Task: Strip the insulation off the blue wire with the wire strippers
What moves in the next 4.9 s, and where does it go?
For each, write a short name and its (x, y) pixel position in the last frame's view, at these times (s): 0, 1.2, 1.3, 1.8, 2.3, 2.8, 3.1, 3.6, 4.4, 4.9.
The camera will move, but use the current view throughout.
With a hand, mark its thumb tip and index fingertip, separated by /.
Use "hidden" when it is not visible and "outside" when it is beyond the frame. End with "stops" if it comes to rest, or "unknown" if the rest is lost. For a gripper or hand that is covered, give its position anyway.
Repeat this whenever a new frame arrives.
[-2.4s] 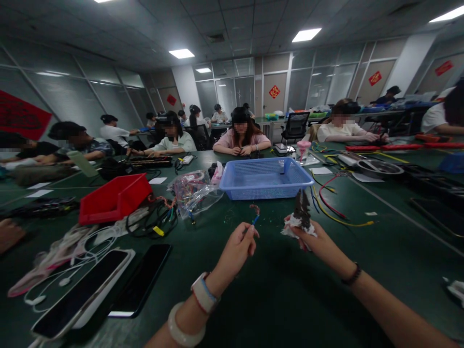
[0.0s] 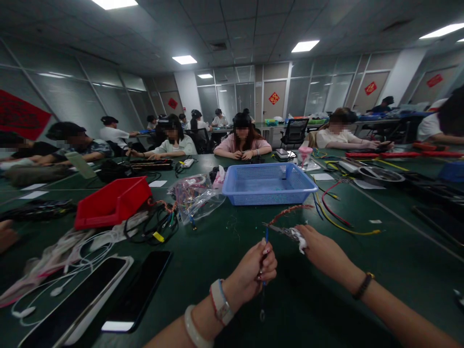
blue wire with exposed copper end: (267, 238) (270, 237) (269, 236) (267, 231) (260, 229) (266, 243) (269, 248) stops
wire strippers with tissue-wrapped handles: (296, 236) (302, 272) (301, 272) (302, 261) (318, 265) (293, 234) (297, 237) (296, 239) stops
left hand: (269, 236)/(268, 252) (267, 247)/(273, 251) (266, 244)/(272, 248) (261, 238)/(266, 246) (255, 236)/(260, 240) (260, 246)/(264, 250) (263, 250)/(266, 256) (263, 253)/(264, 263) (262, 254)/(264, 264) (263, 256)/(267, 261)
right hand: (308, 243)/(294, 233) (302, 286)/(299, 301) (299, 284)/(296, 296) (300, 275)/(293, 281) (317, 279)/(315, 281) (306, 240)/(290, 217) (310, 240)/(293, 216) (311, 245)/(292, 219) (306, 244)/(291, 229) (306, 243)/(293, 228)

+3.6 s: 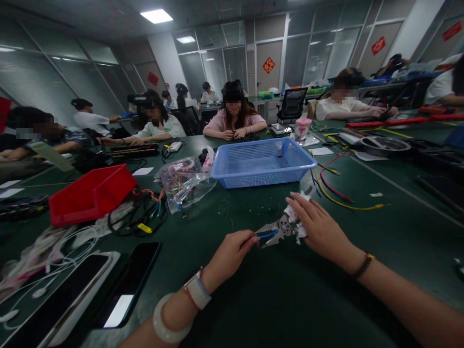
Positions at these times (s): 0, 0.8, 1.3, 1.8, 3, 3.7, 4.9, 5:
blue wire with exposed copper end: (262, 236) (263, 239) (262, 237) (264, 241) (265, 243) (271, 262) (269, 252) (269, 251)
left hand: (256, 239)/(258, 248) (255, 240)/(258, 249) (256, 242)/(261, 246) (258, 244)/(262, 248) (263, 247)/(271, 251) (277, 269)/(283, 273) (277, 263)/(280, 259) (277, 264)/(280, 258)
right hand: (308, 226)/(287, 201) (303, 225)/(287, 211) (302, 225)/(288, 210) (302, 226)/(291, 215) (307, 217)/(296, 205) (309, 219)/(288, 209) (305, 230)/(285, 204) (303, 229)/(284, 205)

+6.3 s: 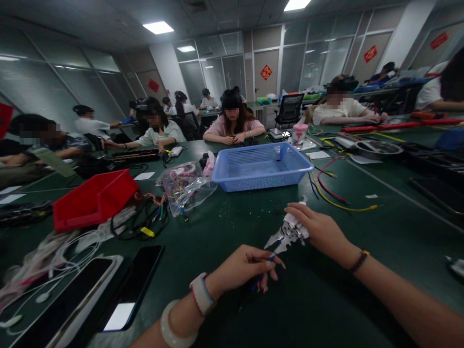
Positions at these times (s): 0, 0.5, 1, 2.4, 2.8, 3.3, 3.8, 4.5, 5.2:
blue wire with exposed copper end: (271, 257) (272, 254) (272, 256) (271, 257) (272, 256) (267, 238) (261, 230) (254, 226) (252, 225)
wire strippers with tissue-wrapped handles: (292, 227) (293, 228) (296, 229) (288, 229) (297, 227) (318, 166) (310, 148) (292, 207) (287, 216)
left hand: (277, 268)/(284, 268) (274, 263)/(282, 265) (271, 260)/(281, 264) (276, 263)/(281, 264) (275, 259)/(283, 266) (266, 242)/(274, 246) (259, 235)/(266, 241) (255, 231)/(257, 235) (254, 229)/(259, 230)
right hand: (302, 224)/(286, 210) (304, 226)/(286, 213) (303, 222)/(292, 216) (298, 222)/(290, 219) (304, 214)/(295, 209) (326, 168)/(320, 166) (318, 146)/(312, 149) (303, 215)/(293, 201) (300, 223)/(291, 213)

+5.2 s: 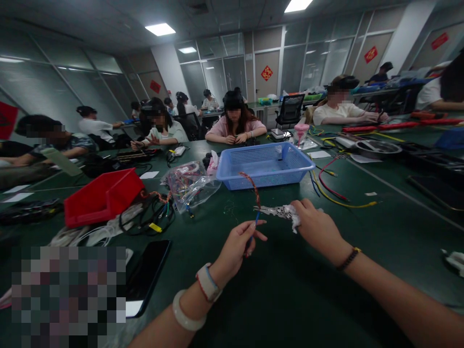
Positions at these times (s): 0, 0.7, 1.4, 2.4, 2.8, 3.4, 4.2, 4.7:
blue wire with exposed copper end: (257, 219) (258, 223) (260, 218) (258, 217) (249, 211) (258, 216) (266, 225) (266, 225)
wire strippers with tissue-wrapped handles: (289, 212) (285, 215) (290, 237) (282, 244) (280, 245) (299, 204) (290, 214) (289, 216)
left hand: (258, 224)/(263, 225) (264, 226)/(263, 232) (260, 227)/(265, 232) (254, 227)/(258, 231) (246, 222)/(249, 224) (254, 226)/(258, 226) (260, 235)/(265, 237) (259, 235)/(265, 237)
right hand: (302, 218)/(293, 209) (299, 220)/(289, 210) (293, 252)/(294, 253) (280, 255)/(270, 259) (281, 256)/(263, 255) (304, 209)/(293, 194) (302, 220)/(285, 198) (301, 219)/(285, 203)

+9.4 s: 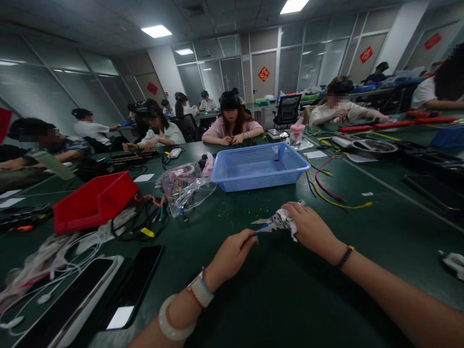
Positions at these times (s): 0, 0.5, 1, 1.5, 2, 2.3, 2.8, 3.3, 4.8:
blue wire with exposed copper end: (260, 229) (259, 229) (259, 231) (258, 235) (261, 233) (260, 233) (259, 236) (259, 237) (263, 240)
left hand: (255, 239)/(257, 245) (254, 239)/(258, 245) (255, 240)/(257, 246) (256, 241)/(258, 246) (256, 243)/(258, 246) (255, 242)/(257, 242) (256, 244)/(257, 245) (257, 242)/(264, 244) (267, 246)/(272, 251)

